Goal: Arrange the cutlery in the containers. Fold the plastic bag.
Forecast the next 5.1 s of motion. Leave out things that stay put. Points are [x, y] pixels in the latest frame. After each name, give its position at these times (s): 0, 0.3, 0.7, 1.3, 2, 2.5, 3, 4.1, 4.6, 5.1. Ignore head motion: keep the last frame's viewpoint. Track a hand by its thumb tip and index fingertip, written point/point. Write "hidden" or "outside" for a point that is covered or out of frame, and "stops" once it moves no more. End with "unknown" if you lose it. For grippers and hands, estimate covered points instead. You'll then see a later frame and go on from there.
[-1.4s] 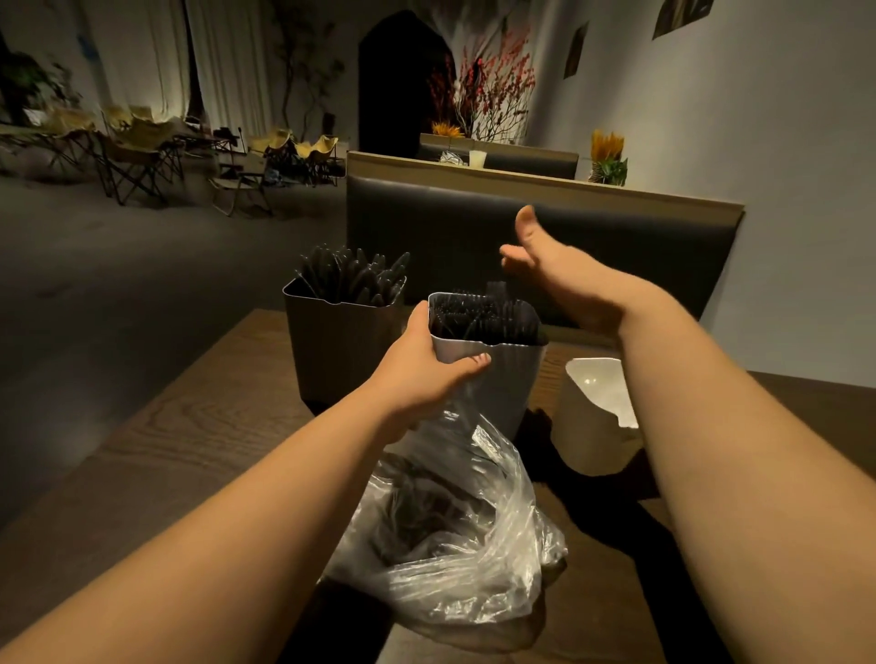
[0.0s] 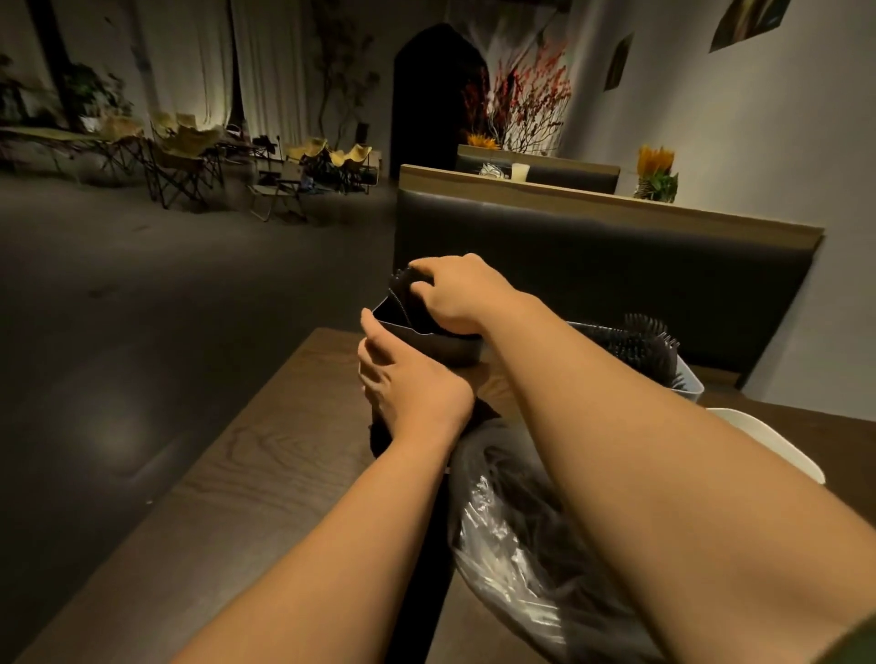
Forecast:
clear plastic bag: [534, 548] [534, 548] [534, 548] [534, 548] [534, 548] [534, 548] [534, 548] [534, 548] [582, 538] [560, 533]
dark brown cutlery container: [427, 359] [416, 372] [441, 374] [422, 373] [452, 378] [456, 385] [458, 401] [520, 443] stops
small white cup: [769, 441] [769, 441] [769, 441] [769, 441] [769, 441] [769, 441] [769, 441] [769, 441] [833, 526] outside
bunch of black plastic knives: [411, 294] [416, 310] [433, 315] [426, 319] [439, 310] [466, 323] [461, 322] hidden [468, 318] [468, 318]
left hand: [466, 360]/[365, 302] [468, 371]/[351, 307] [500, 370]/[376, 299] [477, 375]/[352, 311] [482, 387]/[387, 318] [501, 360]/[381, 317] [410, 271]/[428, 287] [567, 320]/[574, 323] [601, 570]/[603, 547] [644, 605]/[582, 511]
right hand: [412, 283]/[411, 260] [444, 289]/[433, 280] [418, 287]/[402, 259] [426, 284]/[430, 309] [446, 286]/[438, 274] [523, 256]/[495, 272] [516, 304]/[508, 303] [635, 341]/[626, 336] [706, 488]/[812, 422] [741, 495]/[752, 465]

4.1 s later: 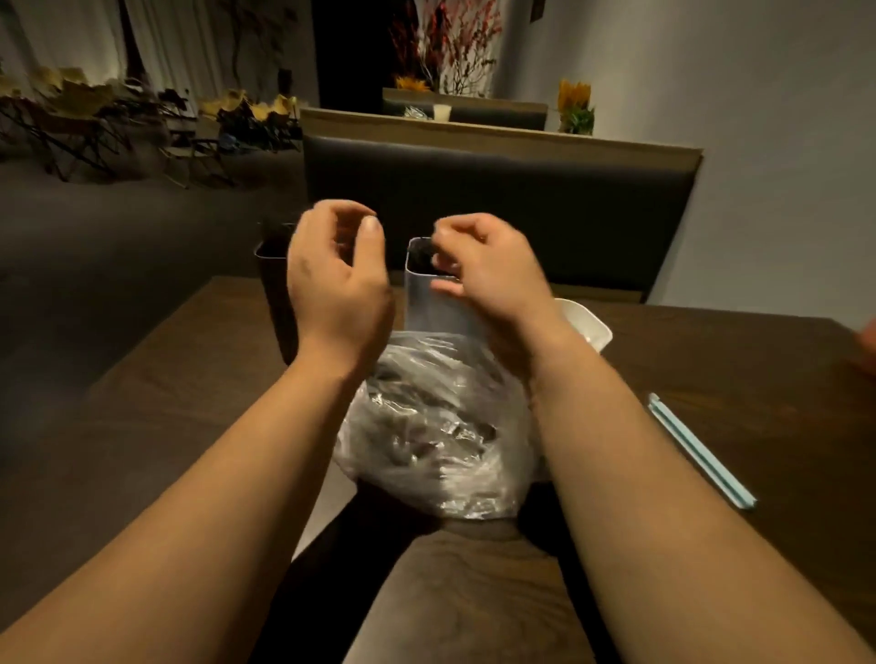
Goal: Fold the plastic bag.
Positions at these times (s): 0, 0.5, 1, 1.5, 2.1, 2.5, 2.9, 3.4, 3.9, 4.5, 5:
clear plastic bag: [438, 427] [437, 416] [423, 417] [417, 434] [440, 499] [483, 462] [445, 455] [486, 453] [492, 443] [463, 458] [436, 461]
small white cup: [584, 329] [564, 355] [562, 378] stops
left hand: [357, 216]/[365, 218] [443, 434]/[443, 416] [472, 452]/[440, 397] [412, 496]/[393, 376] [411, 436]/[421, 420] [423, 489]/[425, 396] [336, 370]/[363, 379] [424, 472]/[427, 457] [287, 426]/[295, 414] [343, 311]/[342, 316] [287, 334]/[276, 306]
right hand: [425, 232]/[417, 229] [523, 359]/[604, 297] [519, 349]/[531, 326] [474, 432]/[487, 439] [531, 386]/[442, 407] [521, 387]/[521, 400] [522, 384]/[526, 374] [557, 352]/[545, 359] [654, 343]/[626, 340] [603, 354]/[575, 379] [567, 380]/[571, 384]

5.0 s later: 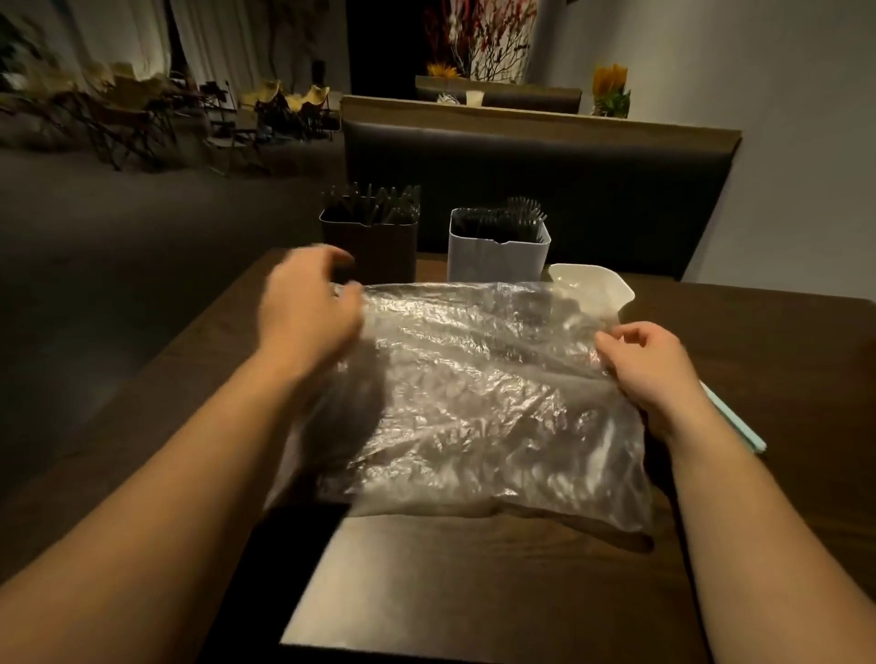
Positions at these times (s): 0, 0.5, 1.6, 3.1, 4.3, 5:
clear plastic bag: [472, 400] [466, 432] [443, 443] [426, 448] [462, 431] [458, 397]
left hand: [350, 281]/[340, 259] [434, 424]/[420, 366] [477, 418]/[452, 371] [283, 393]/[273, 404] [316, 401]/[334, 412] [289, 377]/[315, 364]
right hand: [592, 330]/[595, 336] [518, 431]/[540, 380] [502, 389]/[531, 354] [571, 416]/[585, 431] [638, 393]/[609, 364] [676, 381]/[633, 379]

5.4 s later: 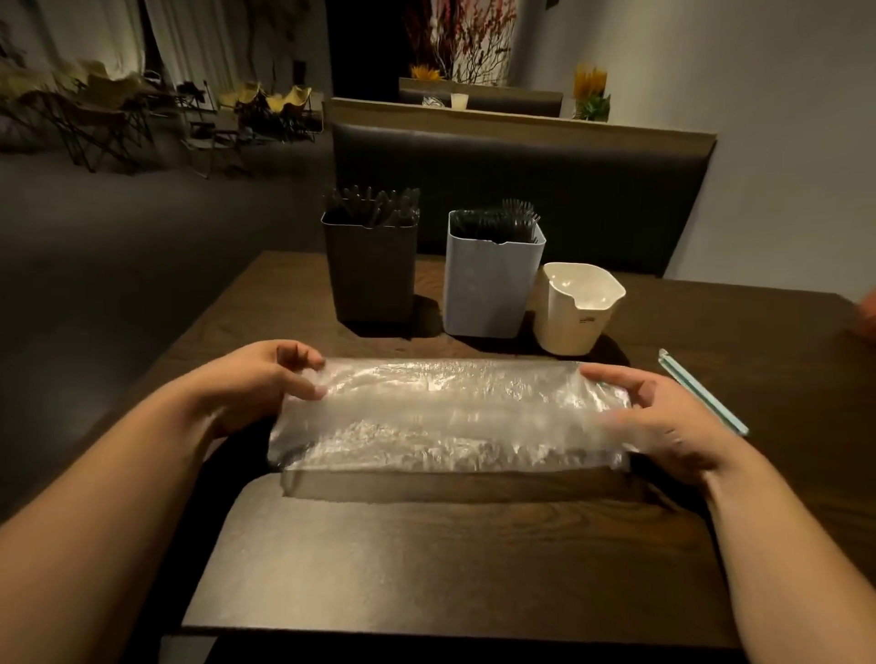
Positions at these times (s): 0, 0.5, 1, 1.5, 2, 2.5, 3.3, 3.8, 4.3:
clear plastic bag: [454, 415] [461, 403] [441, 403] [453, 403] [498, 483] [482, 490] [473, 389] [463, 430] [462, 402]
left hand: [318, 401]/[324, 377] [325, 366]/[332, 334] [502, 400]/[475, 361] [399, 374]/[388, 344] [402, 395]/[408, 355] [333, 346]/[318, 344] [440, 314]/[454, 295] [422, 344]/[444, 317] [396, 353]/[413, 346]
right hand: [594, 428]/[576, 377] [609, 373]/[604, 362] [501, 399]/[501, 360] [496, 409]/[507, 368] [497, 421]/[520, 405] [454, 419]/[471, 433] [525, 310]/[511, 295] [518, 338]/[502, 300] [525, 346]/[510, 333]

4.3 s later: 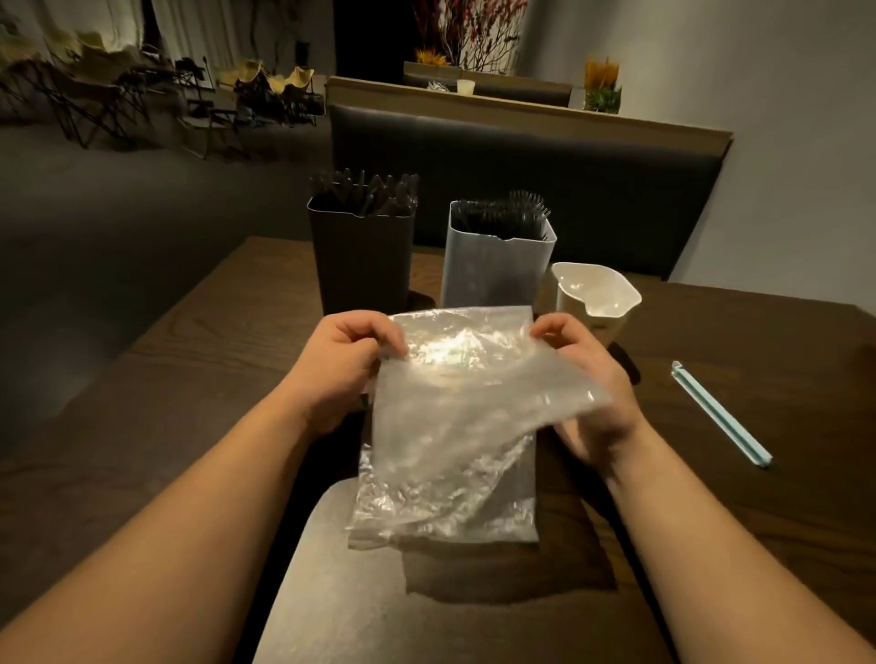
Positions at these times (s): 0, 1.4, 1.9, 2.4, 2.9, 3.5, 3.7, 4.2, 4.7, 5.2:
clear plastic bag: [458, 418] [480, 365] [475, 355] [462, 362] [466, 369] [481, 364] [493, 375] [470, 366] [392, 377] outside
light blue bag clip: [721, 413] [721, 413] [721, 413] [721, 413] [721, 413] [721, 413] [721, 413] [635, 362] [386, 370] outside
left hand: [387, 358]/[405, 354] [422, 363]/[430, 365] [413, 344]/[421, 352] [407, 334]/[420, 317] [425, 370]/[425, 329] [439, 366]/[453, 318] [440, 393]/[459, 359] [433, 383]/[443, 341] [372, 356]/[378, 344] outside
right hand: [531, 356]/[517, 342] [516, 359]/[512, 333] [536, 350]/[516, 356] [545, 348]/[528, 340] [521, 359]/[516, 326] [537, 380]/[533, 321] [563, 355]/[560, 315] [638, 376]/[634, 364] [413, 373]/[404, 360] outside

